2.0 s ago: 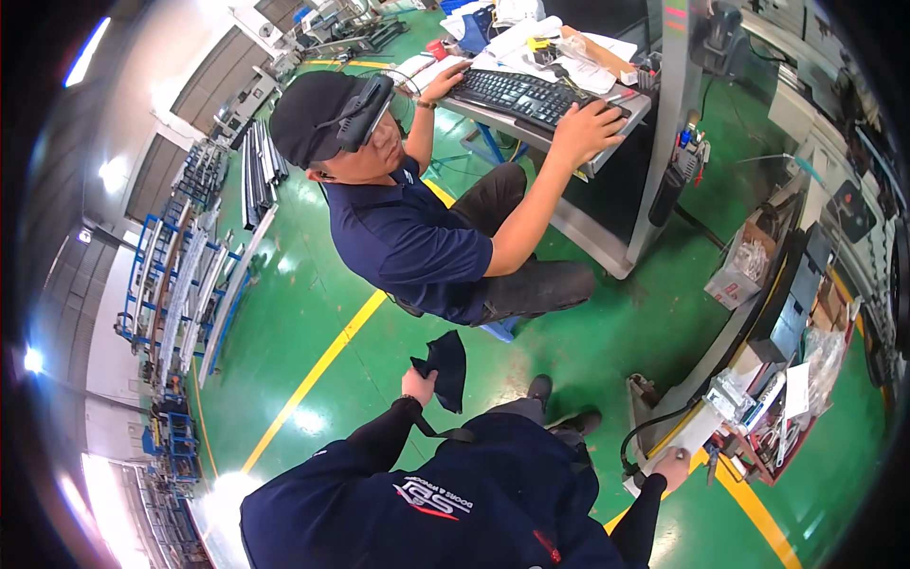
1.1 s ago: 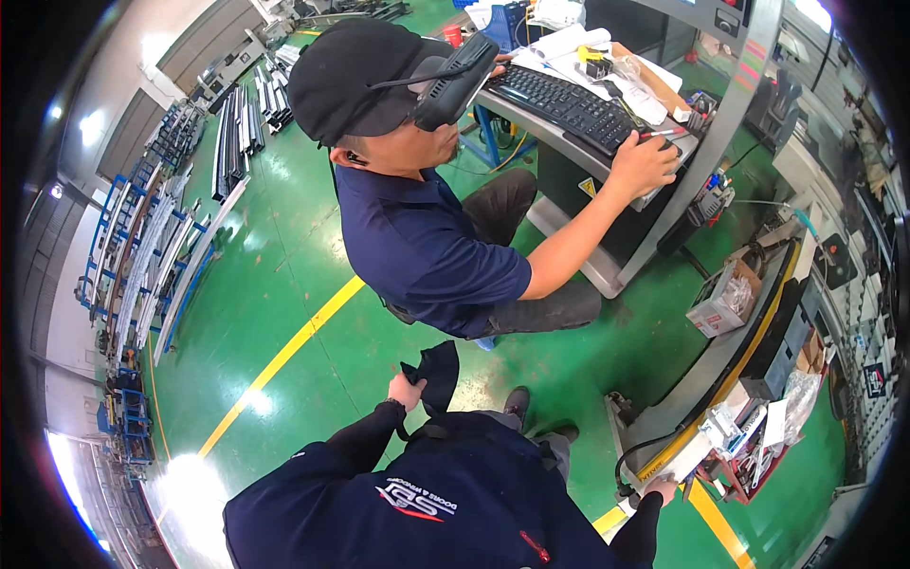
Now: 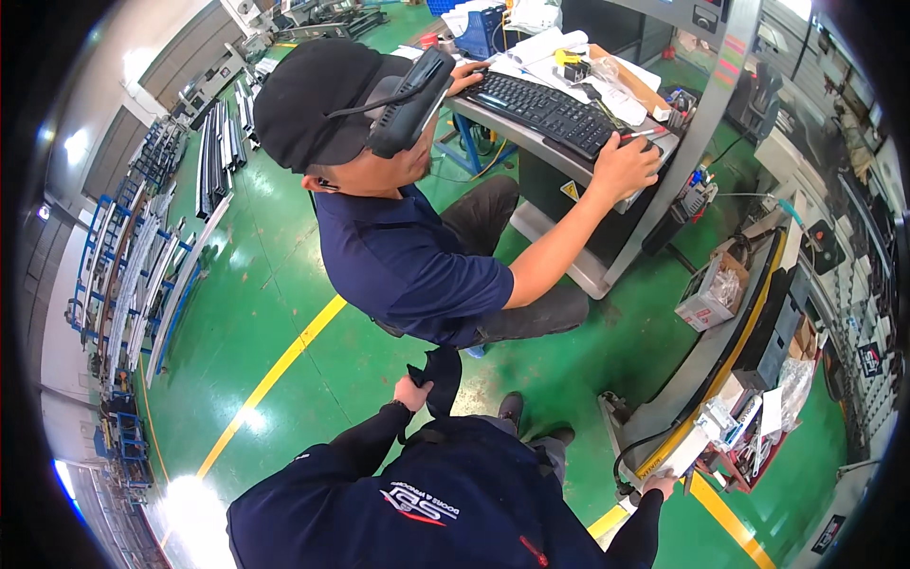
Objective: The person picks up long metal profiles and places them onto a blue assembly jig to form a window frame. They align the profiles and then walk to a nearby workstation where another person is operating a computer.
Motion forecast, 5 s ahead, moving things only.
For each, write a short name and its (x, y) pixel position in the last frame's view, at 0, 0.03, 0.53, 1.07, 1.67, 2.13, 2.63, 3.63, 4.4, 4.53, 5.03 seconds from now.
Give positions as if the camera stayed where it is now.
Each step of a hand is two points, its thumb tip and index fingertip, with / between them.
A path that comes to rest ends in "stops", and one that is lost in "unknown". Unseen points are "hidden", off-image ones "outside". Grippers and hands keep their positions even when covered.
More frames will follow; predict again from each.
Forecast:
left hand: (430, 385)/(416, 382) (430, 384)/(416, 381) (426, 386)/(414, 385) (415, 394)/(403, 383) (421, 390)/(411, 381) (422, 389)/(412, 381) (422, 393)/(411, 383) (389, 390)/(385, 377) (408, 392)/(400, 382) stops
right hand: (654, 480)/(672, 471) (654, 480)/(671, 472) (655, 480)/(673, 471) (657, 478)/(675, 473) (656, 476)/(673, 471) (656, 480)/(675, 474) (656, 478)/(674, 471) (680, 450)/(679, 456) stops

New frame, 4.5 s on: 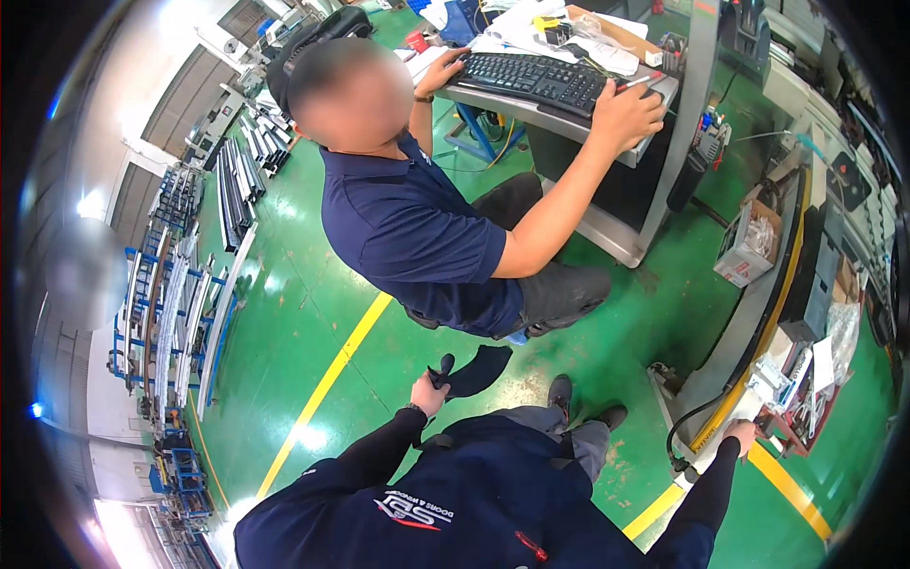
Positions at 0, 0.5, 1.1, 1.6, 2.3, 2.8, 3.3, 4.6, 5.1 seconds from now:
black cloth: (476, 370) (480, 368) (480, 368) (493, 364) (497, 361) (493, 361) hidden (491, 365) (486, 360)
left hand: (447, 387)/(438, 377) (452, 384)/(442, 374) (454, 384)/(443, 375) (470, 381)/(458, 374) stops
right hand: (736, 422)/(739, 425) (736, 423)/(738, 426) (732, 429)/(734, 432) (716, 449)/(722, 443) (707, 450)/(722, 441) (698, 446)/(725, 440) (697, 445)/(726, 440) (768, 436)/(744, 433) (782, 415)/(766, 418)

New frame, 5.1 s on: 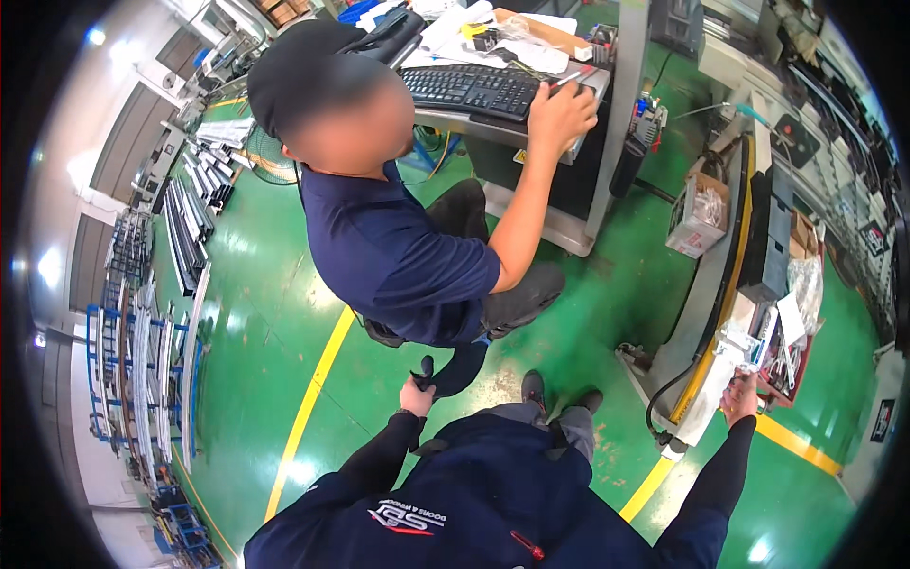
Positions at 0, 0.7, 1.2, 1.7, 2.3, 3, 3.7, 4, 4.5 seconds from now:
black cloth: (455, 370) (452, 375) (467, 369) (468, 370) (467, 373) (433, 430) (305, 433) (274, 406) (245, 349)
left hand: (434, 386)/(423, 378) (431, 395)/(418, 389) (443, 387)/(431, 380) (444, 388)/(433, 381) (444, 389)/(434, 383) (412, 446)/(396, 446) (294, 442)/(295, 443) (262, 416)/(265, 418) (231, 356)/(236, 360)
right hand: (759, 375)/(743, 380) (687, 415)/(706, 410) (685, 420)/(709, 414) (683, 424)/(707, 413) (675, 412)/(709, 411) (677, 407)/(707, 402) (440, 374)/(458, 367) (403, 357)/(420, 354) (290, 265)/(299, 263)

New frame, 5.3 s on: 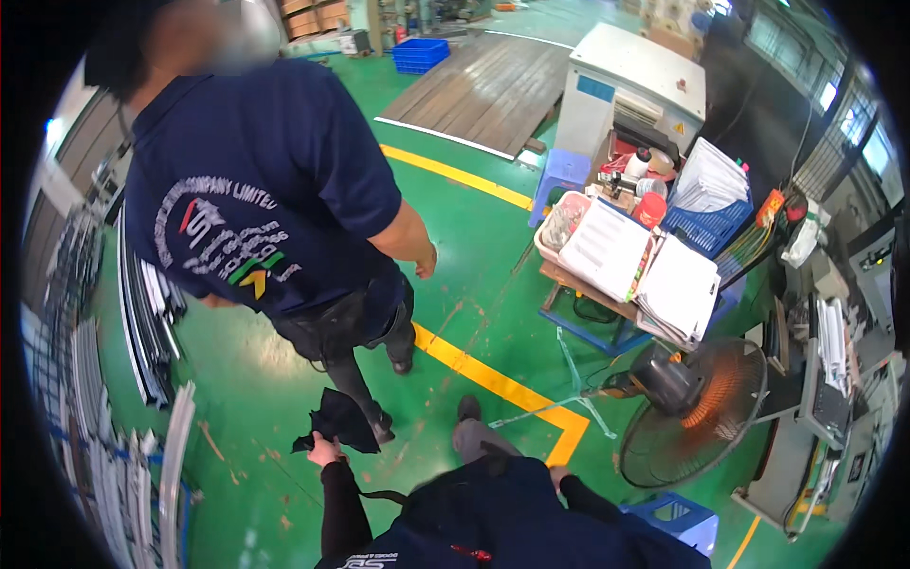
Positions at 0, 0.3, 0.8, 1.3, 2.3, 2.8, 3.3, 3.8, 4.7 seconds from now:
black cloth: (343, 421) (346, 343) (388, 198) (437, 113) (503, 43) (538, 29) (555, 15) (586, 11) (635, 12)
left hand: (313, 431)/(311, 436) (318, 336)/(316, 339) (370, 191)/(364, 195) (430, 108)/(424, 109) (498, 39)/(494, 40) (531, 25)/(527, 27) (551, 12)/(548, 13) (574, 3)/(573, 3) (629, 8)/(627, 7)
right hand: (533, 471)/(541, 470) (477, 250)/(478, 252) (512, 210)/(519, 220) (530, 116)/(532, 122) (571, 44)/(568, 49) outside outside (623, 4)/(628, 9) (657, 30)/(657, 33)

